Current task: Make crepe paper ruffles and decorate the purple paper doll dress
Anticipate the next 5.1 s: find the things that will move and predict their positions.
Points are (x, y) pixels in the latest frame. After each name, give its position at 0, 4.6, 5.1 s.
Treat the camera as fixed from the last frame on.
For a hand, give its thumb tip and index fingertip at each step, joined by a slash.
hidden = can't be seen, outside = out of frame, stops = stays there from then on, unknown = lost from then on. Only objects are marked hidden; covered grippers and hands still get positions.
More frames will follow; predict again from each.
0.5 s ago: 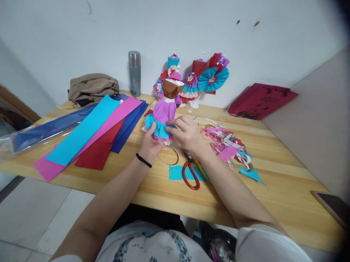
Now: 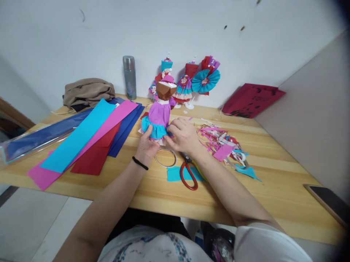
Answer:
left hand: (152, 124)/(154, 119) (158, 126)/(154, 127) (158, 126)/(158, 118)
right hand: (163, 135)/(168, 134) (177, 126)/(177, 125) (169, 130)/(169, 131)

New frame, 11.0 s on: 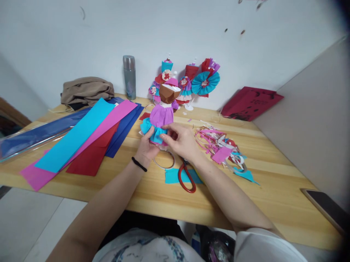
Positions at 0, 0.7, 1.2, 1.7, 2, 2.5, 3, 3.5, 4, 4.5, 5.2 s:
right hand: (161, 134)/(160, 130) (163, 133)/(157, 130) (165, 132)/(159, 130) (165, 130)/(159, 130) (166, 129)/(159, 130) (162, 130)/(162, 132) (163, 131)/(160, 131) (165, 132)/(162, 129) stops

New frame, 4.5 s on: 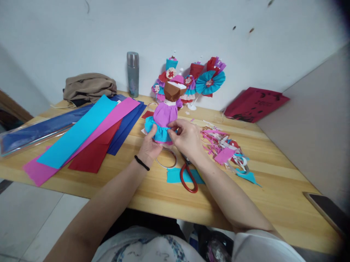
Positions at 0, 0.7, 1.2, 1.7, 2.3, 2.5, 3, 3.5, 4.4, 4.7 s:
right hand: (170, 131)/(167, 128) (171, 130)/(166, 130) (174, 130)/(166, 129) (180, 124)/(176, 124) (174, 129)/(172, 130) (172, 129)/(171, 130) (181, 121)/(183, 122) (187, 77)/(186, 79) (171, 69)/(177, 71) (168, 66)/(178, 72)

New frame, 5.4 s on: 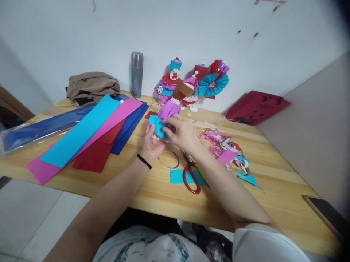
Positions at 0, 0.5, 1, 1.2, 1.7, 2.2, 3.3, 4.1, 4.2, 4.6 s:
left hand: (153, 123)/(161, 117) (157, 125)/(158, 123) (158, 126)/(162, 119) (157, 124)/(160, 119) (156, 124)/(158, 119) (153, 124)/(159, 121) (166, 127)/(167, 119) stops
right hand: (164, 128)/(159, 126) (168, 128)/(164, 128) (169, 130)/(167, 130) (168, 129)/(170, 131) (184, 69)/(187, 74) (182, 68)/(189, 71) (184, 75)/(183, 73) (186, 124)/(185, 122) (183, 131)/(182, 129) (185, 135)/(176, 133)

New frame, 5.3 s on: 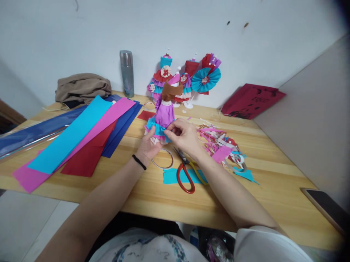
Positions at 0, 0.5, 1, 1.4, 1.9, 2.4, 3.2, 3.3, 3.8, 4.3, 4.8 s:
left hand: (156, 123)/(160, 117) (153, 125)/(161, 120) (153, 125)/(161, 122) (154, 124)/(161, 122) (155, 123)/(161, 120) (155, 123)/(162, 119) (158, 124)/(165, 118) (158, 124)/(164, 118) (160, 128)/(165, 125) (163, 127)/(166, 123) (164, 128)/(166, 124)
right hand: (165, 131)/(168, 134) (165, 131)/(163, 133) (162, 134)/(159, 136) (164, 132)/(164, 133) (174, 122)/(172, 125) (178, 62)/(172, 61) (173, 62)/(173, 64) (177, 61)/(176, 58) (165, 134)/(173, 134) (176, 135)/(173, 135) (175, 136)/(172, 134)

